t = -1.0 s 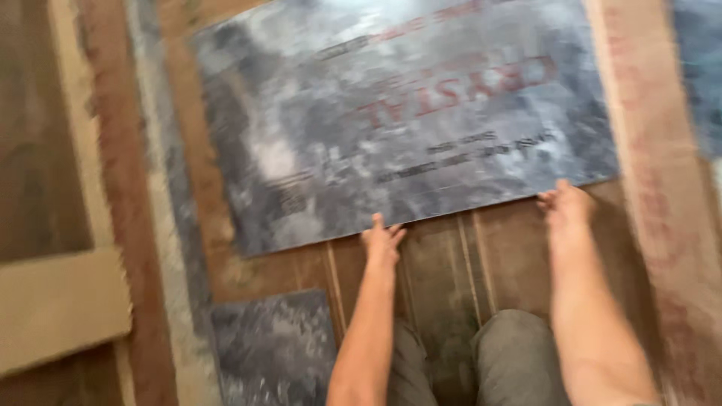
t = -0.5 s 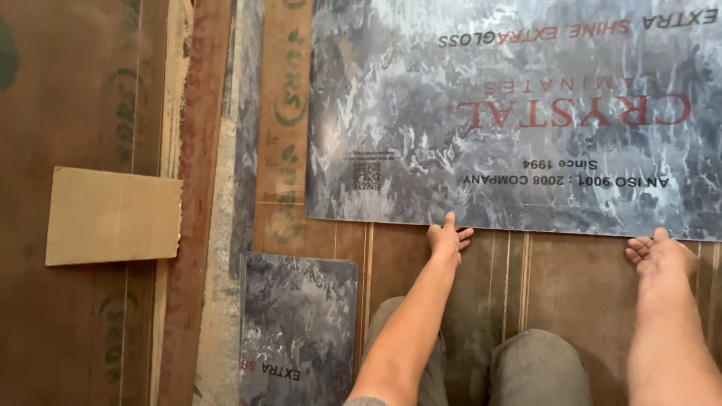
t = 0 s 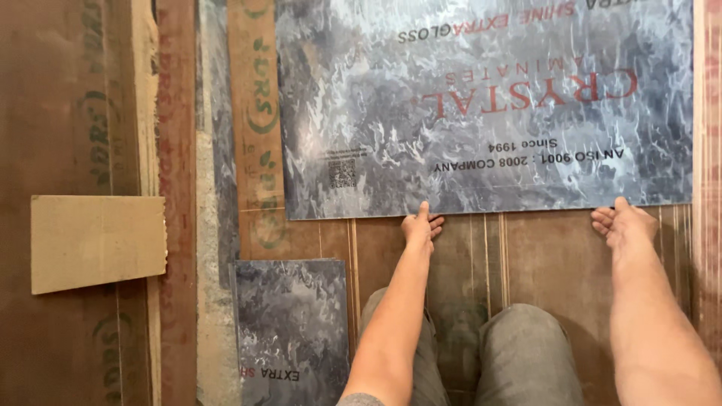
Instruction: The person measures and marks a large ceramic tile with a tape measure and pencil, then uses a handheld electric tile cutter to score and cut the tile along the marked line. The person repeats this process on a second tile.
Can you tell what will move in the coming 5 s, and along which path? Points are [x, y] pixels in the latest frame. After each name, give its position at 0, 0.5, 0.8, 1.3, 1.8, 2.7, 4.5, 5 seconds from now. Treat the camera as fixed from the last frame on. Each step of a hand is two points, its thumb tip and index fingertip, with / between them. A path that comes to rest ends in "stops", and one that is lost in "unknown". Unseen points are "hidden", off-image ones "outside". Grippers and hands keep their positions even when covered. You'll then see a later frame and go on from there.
large grey marbled laminate sheet: [485, 90] [450, 102] [428, 109] [404, 112] [411, 106] stops
small grey marbled laminate piece: [292, 344] [292, 344] [292, 344] [292, 344] [285, 357] [272, 358] stops
left hand: [426, 196]/[431, 206] [420, 196]/[424, 205] [377, 199]/[383, 208] [358, 203]/[365, 211] [375, 340]/[340, 319] [339, 343]/[320, 321] [321, 347]/[309, 336] outside/[531, 404]
right hand: [617, 184]/[613, 190] [602, 191]/[599, 197] [560, 198]/[558, 205] [533, 201]/[534, 207] [557, 249]/[560, 255] [569, 273]/[577, 280] unknown

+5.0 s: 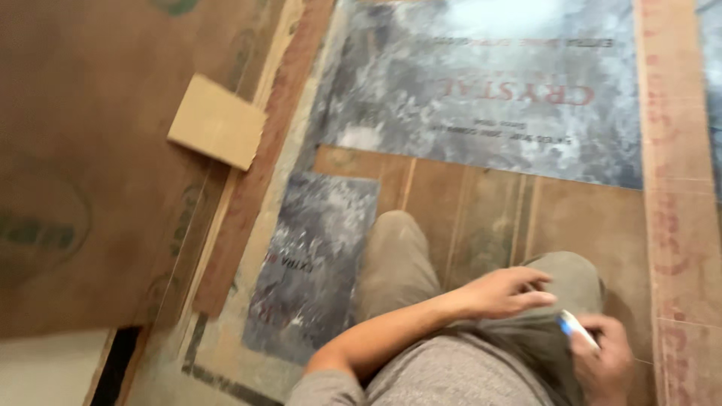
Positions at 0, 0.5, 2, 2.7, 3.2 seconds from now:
blue and white tape measure: [579, 333] [555, 243] [510, 193] [414, 193] [392, 187]
left hand: [540, 298]/[540, 282] [350, 189]/[345, 181] [489, 196]/[493, 178] [511, 210]/[504, 187] [485, 183]/[495, 184]
right hand: [583, 329]/[590, 324] [541, 249]/[544, 236] [510, 202]/[512, 196] [464, 199]/[467, 195] [439, 163]/[438, 164]

